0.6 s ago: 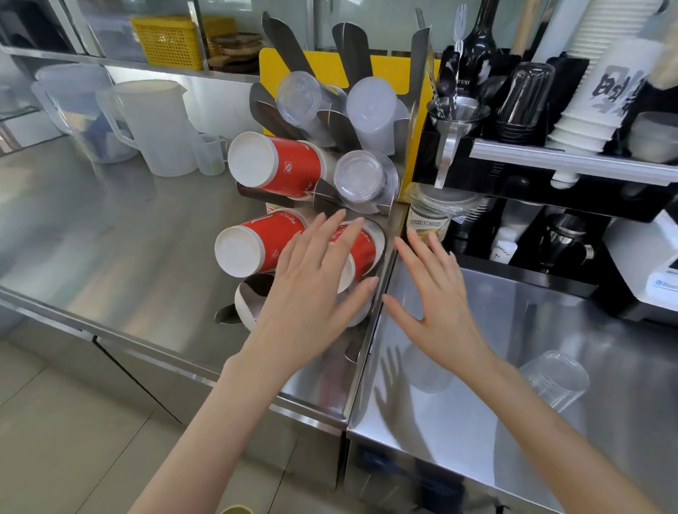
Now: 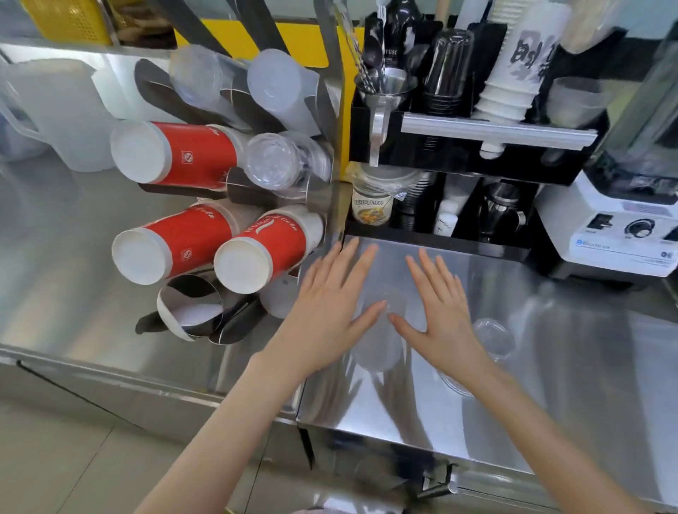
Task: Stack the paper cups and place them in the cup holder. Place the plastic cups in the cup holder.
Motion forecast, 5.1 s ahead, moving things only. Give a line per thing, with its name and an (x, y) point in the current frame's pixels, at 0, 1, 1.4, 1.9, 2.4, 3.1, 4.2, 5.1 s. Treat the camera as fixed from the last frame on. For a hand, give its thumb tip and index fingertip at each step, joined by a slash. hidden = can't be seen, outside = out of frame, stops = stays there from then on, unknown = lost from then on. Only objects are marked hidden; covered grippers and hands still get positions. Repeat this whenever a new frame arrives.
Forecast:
frosted plastic cup: (378, 334) (382, 325) (390, 307) (396, 248) (348, 175) (261, 30) (287, 69) (305, 87)
left hand: (386, 303)/(374, 241) (398, 328)/(373, 290) (412, 308)/(388, 265) (432, 267)/(405, 202) (370, 212)/(336, 111) (238, 28)/outside (261, 63)/outside (301, 71)/outside
right hand: (391, 312)/(408, 253) (396, 357)/(393, 323) (420, 325)/(416, 310) (418, 275)/(414, 259) (389, 201)/(383, 181) (313, 28)/(307, 8) (324, 60)/(315, 51) (318, 48)/(319, 44)

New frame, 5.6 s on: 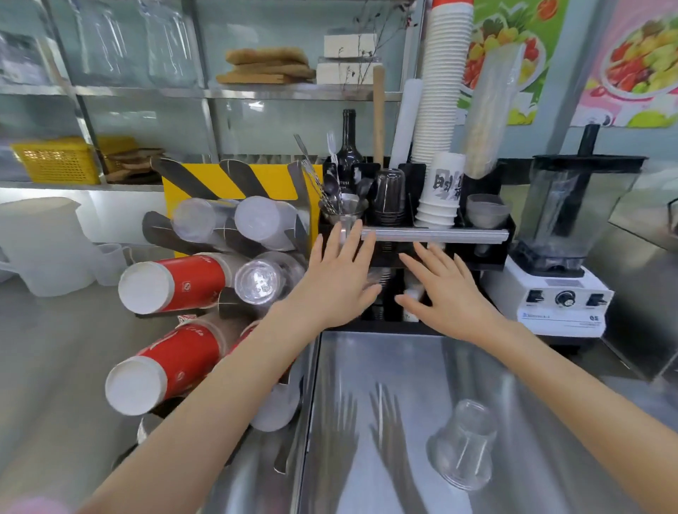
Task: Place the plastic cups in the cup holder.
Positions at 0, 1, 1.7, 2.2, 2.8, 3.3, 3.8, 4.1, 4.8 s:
clear plastic cup: (466, 443) (466, 443) (481, 434) (463, 424) (412, 369) (374, 343) (271, 289) (235, 268) (240, 284)
left hand: (378, 279)/(370, 224) (464, 452)/(439, 387) (491, 465)/(454, 429) (473, 457)/(440, 422) (421, 406)/(395, 364) (388, 377)/(361, 332) (296, 322)/(258, 275) (250, 289)/(192, 229) (249, 306)/(207, 248)
right hand: (396, 291)/(400, 247) (489, 447)/(495, 393) (479, 466)/(475, 432) (481, 436)/(474, 418) (439, 378)/(433, 369) (409, 344)/(400, 329) (323, 283)/(314, 270) (287, 264)/(283, 253) (287, 272)/(287, 258)

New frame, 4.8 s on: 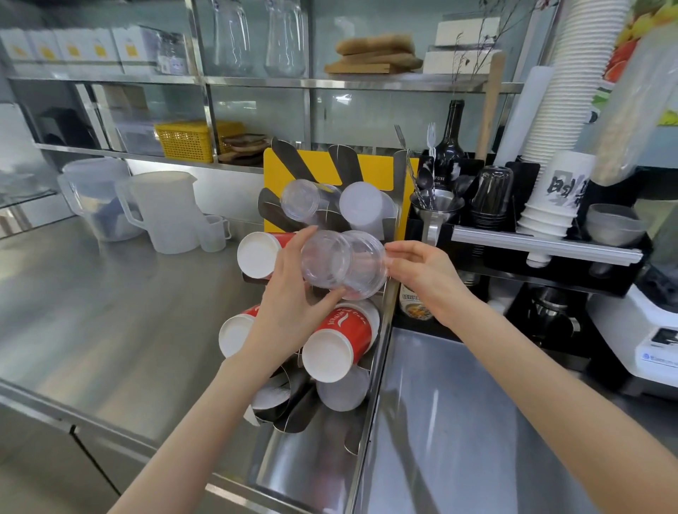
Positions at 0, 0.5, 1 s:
clear plastic cup: (344, 263) (354, 266) (359, 266)
left hand: (348, 286)/(317, 225) (357, 286)/(339, 236) (362, 278)/(345, 234)
right hand: (382, 260)/(383, 246) (388, 257)/(381, 245) (372, 266)/(368, 242)

